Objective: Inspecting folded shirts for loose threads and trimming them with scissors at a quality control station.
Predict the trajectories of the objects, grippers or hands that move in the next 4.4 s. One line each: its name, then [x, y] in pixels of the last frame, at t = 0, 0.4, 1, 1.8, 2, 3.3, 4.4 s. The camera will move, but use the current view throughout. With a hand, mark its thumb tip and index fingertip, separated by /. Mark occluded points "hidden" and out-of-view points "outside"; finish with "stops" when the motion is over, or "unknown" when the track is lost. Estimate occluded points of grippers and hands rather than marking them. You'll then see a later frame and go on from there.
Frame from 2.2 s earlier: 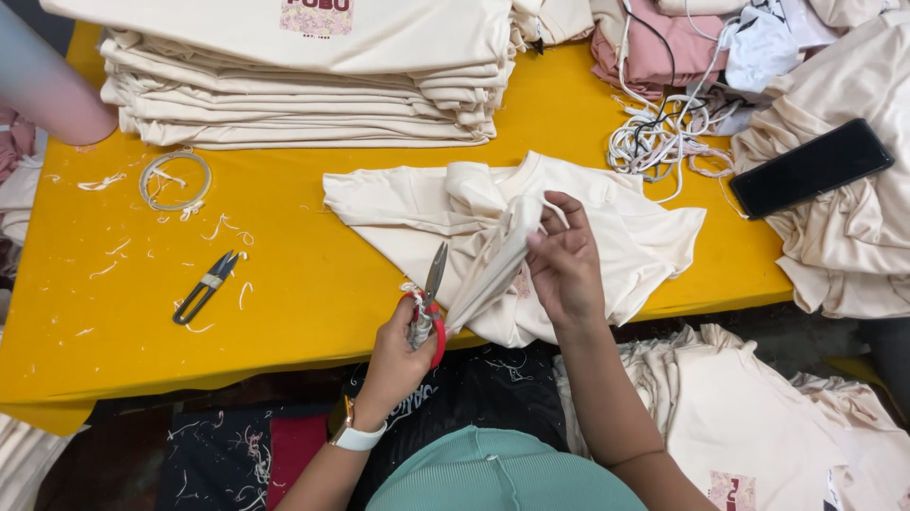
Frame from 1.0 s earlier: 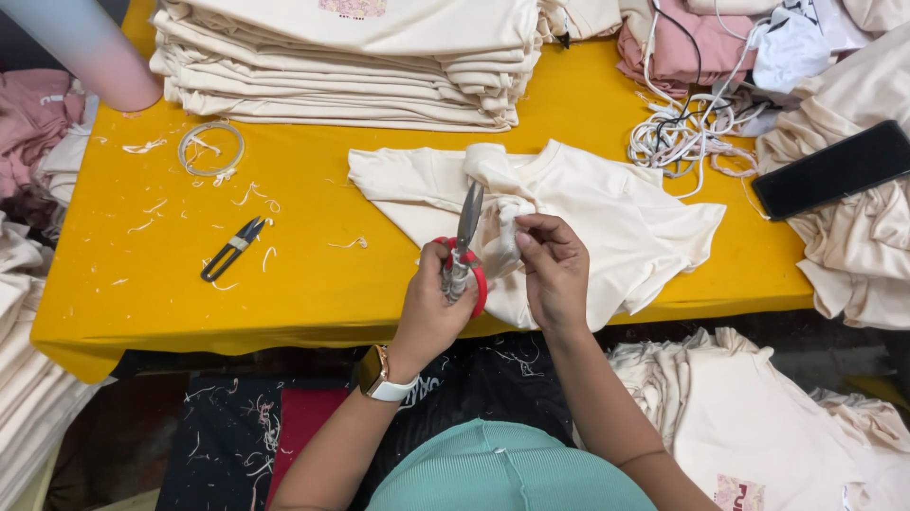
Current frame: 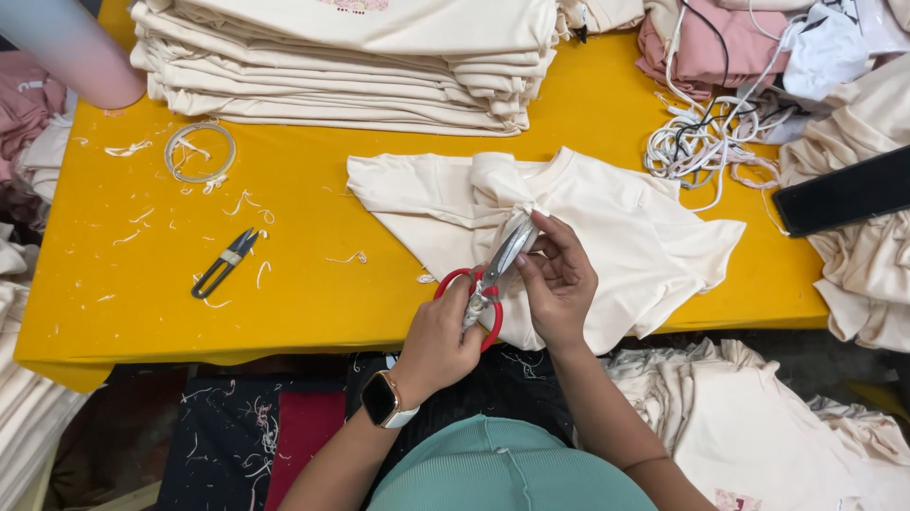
cream FUBU T-shirt: [557, 230] [555, 230] [557, 234] [563, 250] [560, 252] [562, 245] [563, 241]
red-handled scissors: [485, 284] [482, 281] [475, 283] [489, 253] [450, 223] [452, 220] [467, 270]
left hand: [475, 326]/[482, 282] [473, 321]/[479, 281] [462, 321]/[464, 279] [483, 274]/[480, 259] [481, 256]/[459, 236] [463, 258]/[465, 228] [472, 289]/[454, 274]
right hand: [517, 254]/[539, 217] [512, 254]/[534, 216] [510, 266]/[540, 220] [494, 303]/[547, 241] [497, 303]/[547, 231] [494, 312]/[527, 239] [505, 282]/[513, 263]

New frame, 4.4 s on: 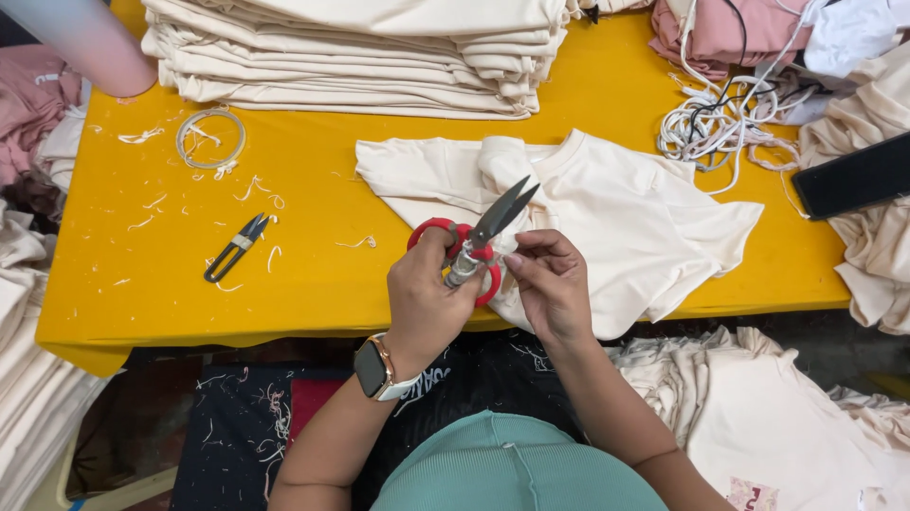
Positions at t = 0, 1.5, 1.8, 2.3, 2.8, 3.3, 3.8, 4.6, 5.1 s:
cream FUBU T-shirt: [572, 220] [565, 222] [528, 226] [518, 222] [528, 223] [529, 222] [512, 179] [496, 190] [495, 195]
red-handled scissors: [473, 247] [454, 176] [266, 191] [255, 217] stops
left hand: [477, 264]/[459, 249] [462, 200]/[459, 162] [276, 191]/[251, 200] [330, 253]/[308, 290] [371, 221]/[350, 218] [395, 179]/[348, 150] [260, 141]/[246, 100] [287, 67]/[262, 27] [464, 315]/[445, 293]
right hand: [512, 259]/[519, 241] [552, 232]/[562, 212] [730, 289]/[715, 309] [824, 181]/[898, 146] [804, 214]/[833, 212] [728, 256]/[733, 260] outside [856, 100]/outside [498, 291]/[497, 292]

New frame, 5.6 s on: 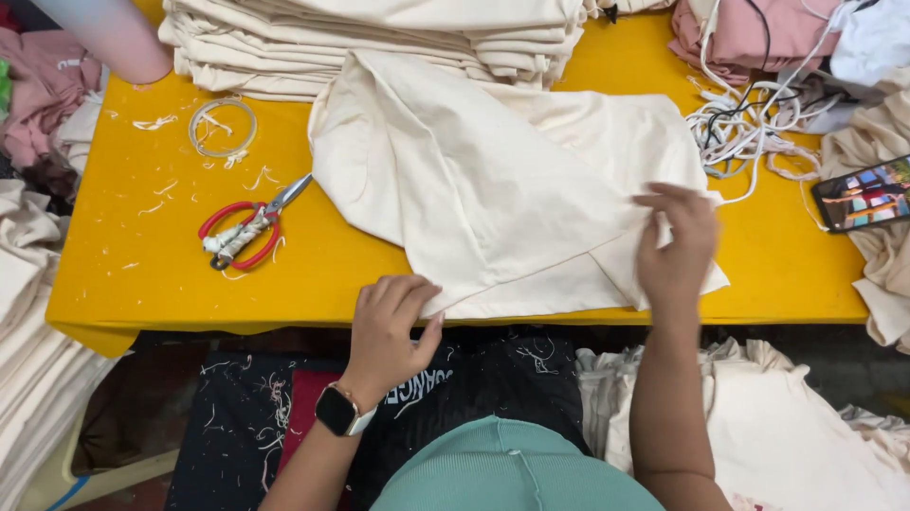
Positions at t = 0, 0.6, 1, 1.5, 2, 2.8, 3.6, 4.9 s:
cream FUBU T-shirt: [505, 199] [504, 197] [506, 188] [514, 181] [490, 215] [491, 206] [510, 191] [516, 199]
left hand: [439, 314]/[441, 292] [443, 292]/[447, 254] [446, 291]/[448, 251] [458, 254]/[449, 219] [289, 274]/[273, 275] [251, 211]/[256, 182] [276, 216]/[281, 180] [379, 238]/[358, 193]
right hand: [653, 214]/[633, 203] [532, 219]/[531, 216] [589, 259]/[574, 273] [524, 271]/[550, 232] [710, 304]/[728, 285] [762, 284]/[756, 266] [840, 277]/[810, 238] [858, 264]/[819, 295]

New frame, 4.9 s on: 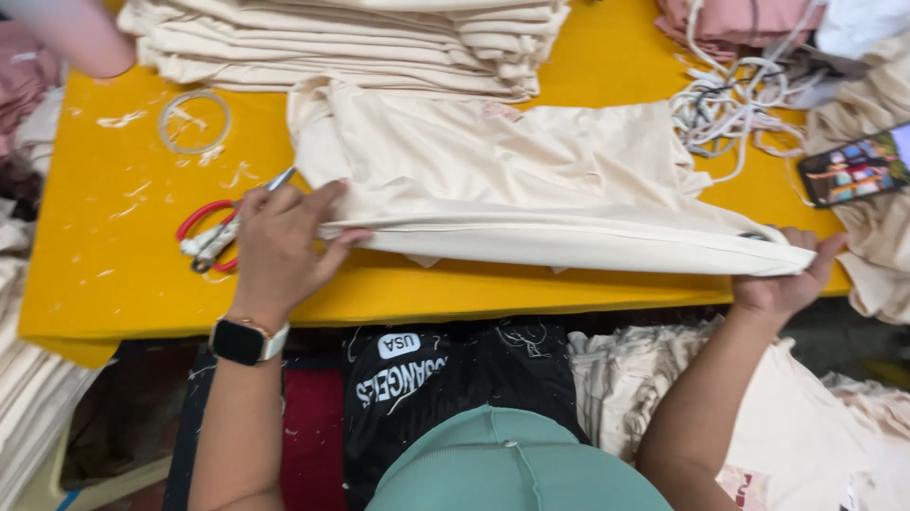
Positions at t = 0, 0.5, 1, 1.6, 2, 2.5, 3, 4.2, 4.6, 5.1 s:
cream FUBU T-shirt: [505, 185] [508, 185] [522, 144] [486, 143] [492, 140] stops
red-handled scissors: [227, 230] [227, 230] [227, 230] [232, 215] [378, 235] [512, 294] [516, 294] [506, 253] [517, 244] [505, 234]
left hand: [367, 232]/[343, 186] [275, 196]/[276, 157] [238, 54]/outside [229, 234]/[197, 203] [368, 268]/[357, 227] [499, 332]/[509, 278] [502, 332]/[509, 283] [538, 276]/[524, 255] [532, 269]/[522, 249] [541, 265]/[526, 243]
right hand: [845, 238]/[807, 269] [825, 259]/[778, 291] [807, 266]/[834, 211] [569, 277]/[603, 213] [571, 268]/[612, 206] [573, 270]/[622, 211] [567, 269]/[623, 213] [535, 282]/[575, 225] [536, 284]/[568, 230] [541, 287]/[569, 222]

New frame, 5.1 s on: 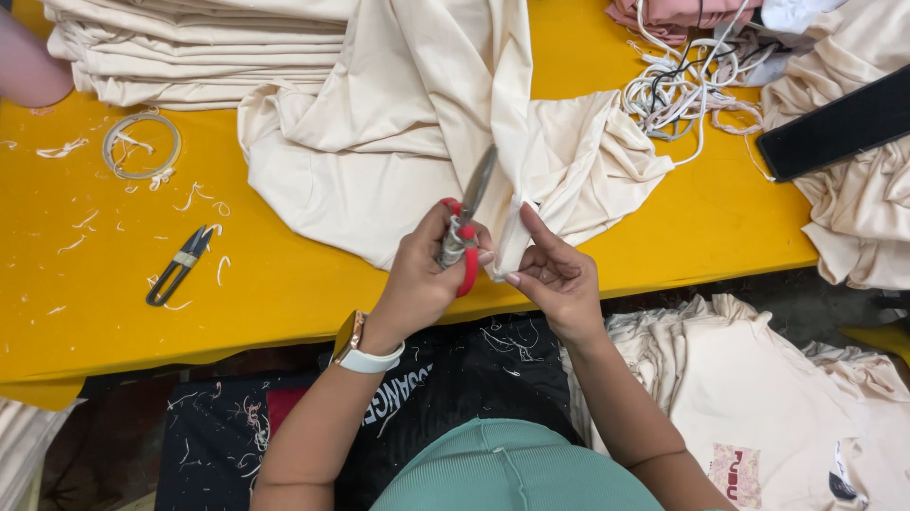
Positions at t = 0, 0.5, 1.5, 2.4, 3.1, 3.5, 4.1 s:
red-handled scissors: [462, 230] [473, 239] [497, 258] [428, 274] [455, 253] [460, 273] [465, 282]
left hand: [498, 257]/[481, 236] [486, 268]/[479, 242] [479, 272]/[482, 252] [404, 294]/[418, 259] [495, 288]/[468, 253] [474, 299]/[461, 275] [455, 321]/[458, 281]
right hand: [508, 280]/[530, 213] [506, 279]/[524, 211] [501, 279]/[516, 214] [509, 277]/[526, 205] [501, 272]/[523, 212] [503, 262]/[523, 202] [507, 257]/[540, 197]

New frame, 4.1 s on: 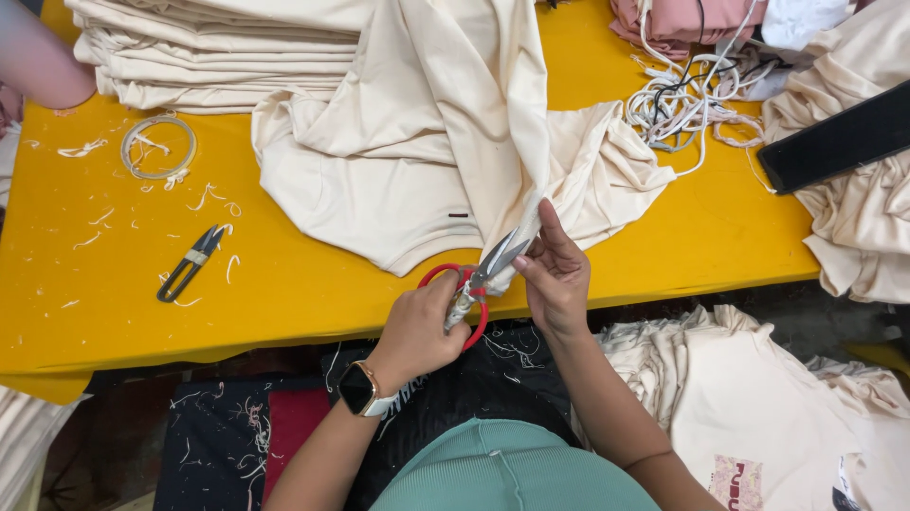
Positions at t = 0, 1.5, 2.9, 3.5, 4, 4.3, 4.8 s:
cream FUBU T-shirt: [452, 145] [451, 144] [443, 139] [485, 120] [507, 114] [504, 113] [449, 132]
red-handled scissors: [471, 288] [480, 279] [484, 278] [466, 273] [475, 273] [481, 273] [491, 274]
left hand: [460, 326]/[463, 287] [469, 318]/[474, 281] [478, 314]/[480, 275] [467, 302]/[472, 278] unknown
right hand: [512, 264]/[546, 206] [503, 266]/[536, 208] [504, 260]/[538, 198] [523, 240]/[531, 213] [527, 238]/[537, 188] [529, 241]/[541, 187] [530, 239]/[556, 177]

